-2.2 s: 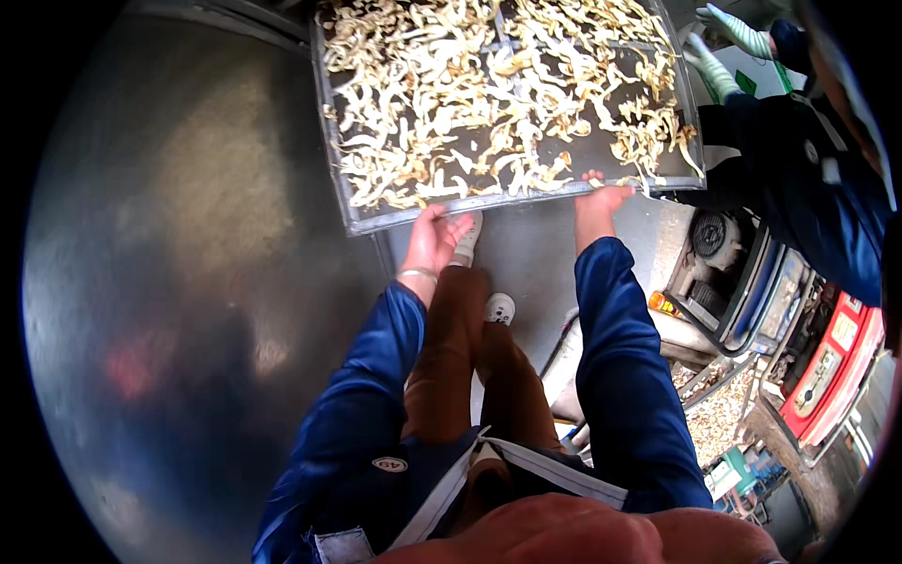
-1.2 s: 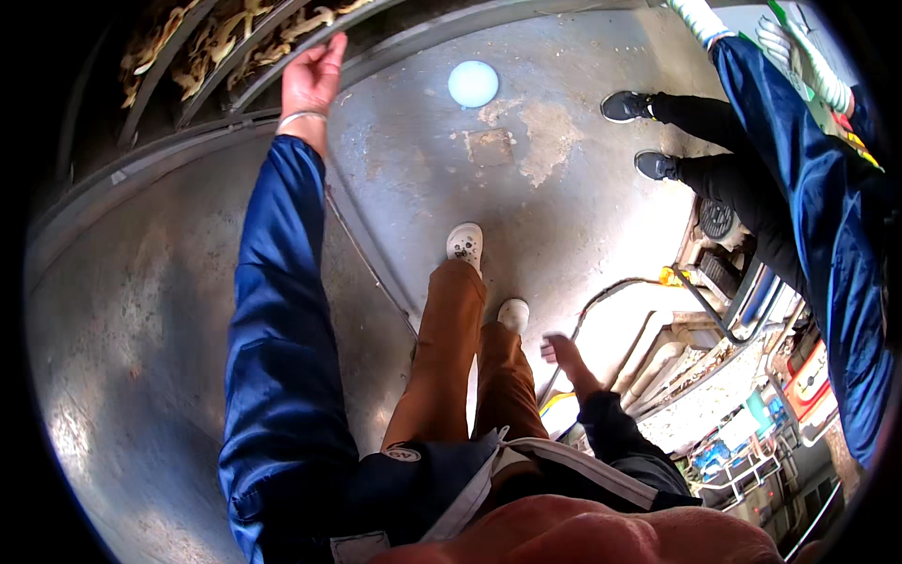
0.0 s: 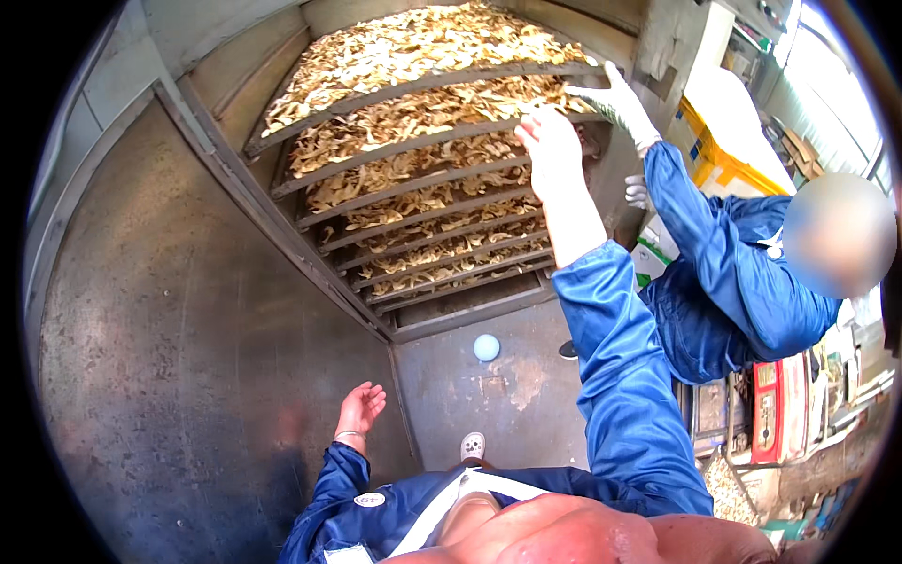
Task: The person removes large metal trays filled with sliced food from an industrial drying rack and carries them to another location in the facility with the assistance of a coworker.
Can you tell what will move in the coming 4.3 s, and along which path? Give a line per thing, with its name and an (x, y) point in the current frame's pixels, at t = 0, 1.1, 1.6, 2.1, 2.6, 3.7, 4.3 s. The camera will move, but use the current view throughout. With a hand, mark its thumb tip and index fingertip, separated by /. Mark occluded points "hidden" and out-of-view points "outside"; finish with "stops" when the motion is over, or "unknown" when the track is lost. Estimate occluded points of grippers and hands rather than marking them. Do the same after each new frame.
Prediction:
metal mesh tray of sliced mushrooms: (420, 54) (405, 81) (414, 80) (419, 79) (405, 87) (414, 112) (425, 117)
left hand: (365, 390)/(370, 385) (324, 337)/(329, 327) (253, 180)/(271, 157) (253, 164)/(274, 144) (242, 160)/(264, 146) (268, 190)/(285, 197) (278, 199)/(294, 206)
right hand: (544, 109)/(536, 104) (531, 124)/(538, 113) (566, 136)/(568, 131) (613, 121)/(606, 123) (625, 164)/(624, 164) (665, 217)/(652, 233) (645, 233)/(626, 249)

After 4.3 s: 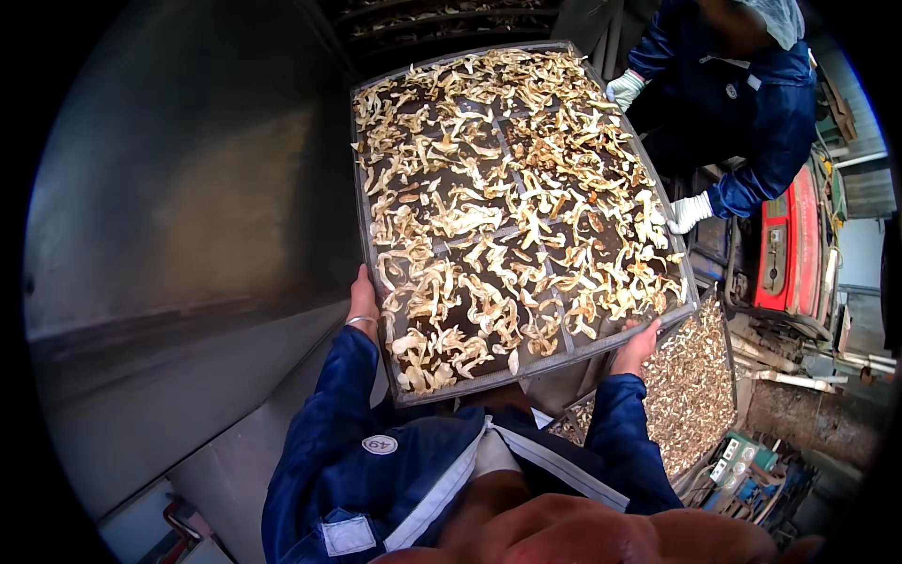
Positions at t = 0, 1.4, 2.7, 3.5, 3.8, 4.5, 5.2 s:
metal mesh tray of sliced mushrooms: (514, 211) (520, 248) (534, 310) (492, 284) (512, 243) (569, 240) (569, 240)
left hand: (362, 265)/(380, 271) (363, 300)/(382, 308) (489, 395)/(487, 384) (441, 245)/(444, 247) (438, 198)/(438, 198) (447, 540)/(455, 535) unknown
right hand: (661, 323)/(645, 323) (673, 362)/(658, 361) (648, 297)/(631, 305) outside outside outside unknown

